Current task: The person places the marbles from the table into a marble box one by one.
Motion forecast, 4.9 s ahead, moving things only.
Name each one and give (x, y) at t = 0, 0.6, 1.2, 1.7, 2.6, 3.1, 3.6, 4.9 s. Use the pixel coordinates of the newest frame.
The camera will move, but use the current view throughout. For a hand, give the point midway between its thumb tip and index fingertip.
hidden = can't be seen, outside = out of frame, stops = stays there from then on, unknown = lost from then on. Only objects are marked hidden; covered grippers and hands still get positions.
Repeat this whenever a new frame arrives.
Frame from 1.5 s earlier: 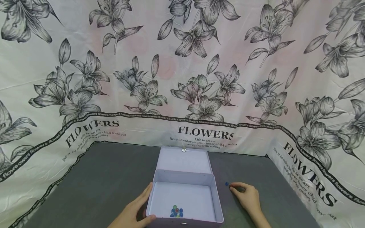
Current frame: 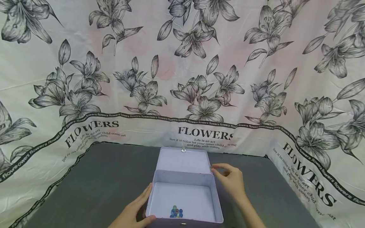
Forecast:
reddish-brown glass marble: (211, 167) (191, 165) (184, 172) (183, 189) (174, 199) stops
right hand: (214, 167) (195, 166) (188, 174) (187, 190) (189, 180) (204, 175) (223, 170) (228, 183)

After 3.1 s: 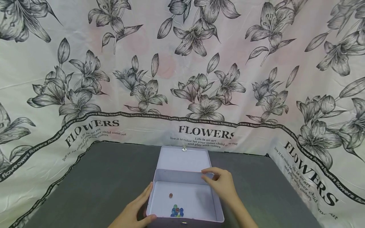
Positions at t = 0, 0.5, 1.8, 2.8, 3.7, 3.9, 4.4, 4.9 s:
blue glass marble: (227, 183) (227, 183) (226, 183) (232, 168) (201, 168) (192, 168) (177, 176) (179, 191)
right hand: (204, 174) (224, 169) (229, 183) (234, 168) (205, 168) (196, 169) (181, 176) (182, 191)

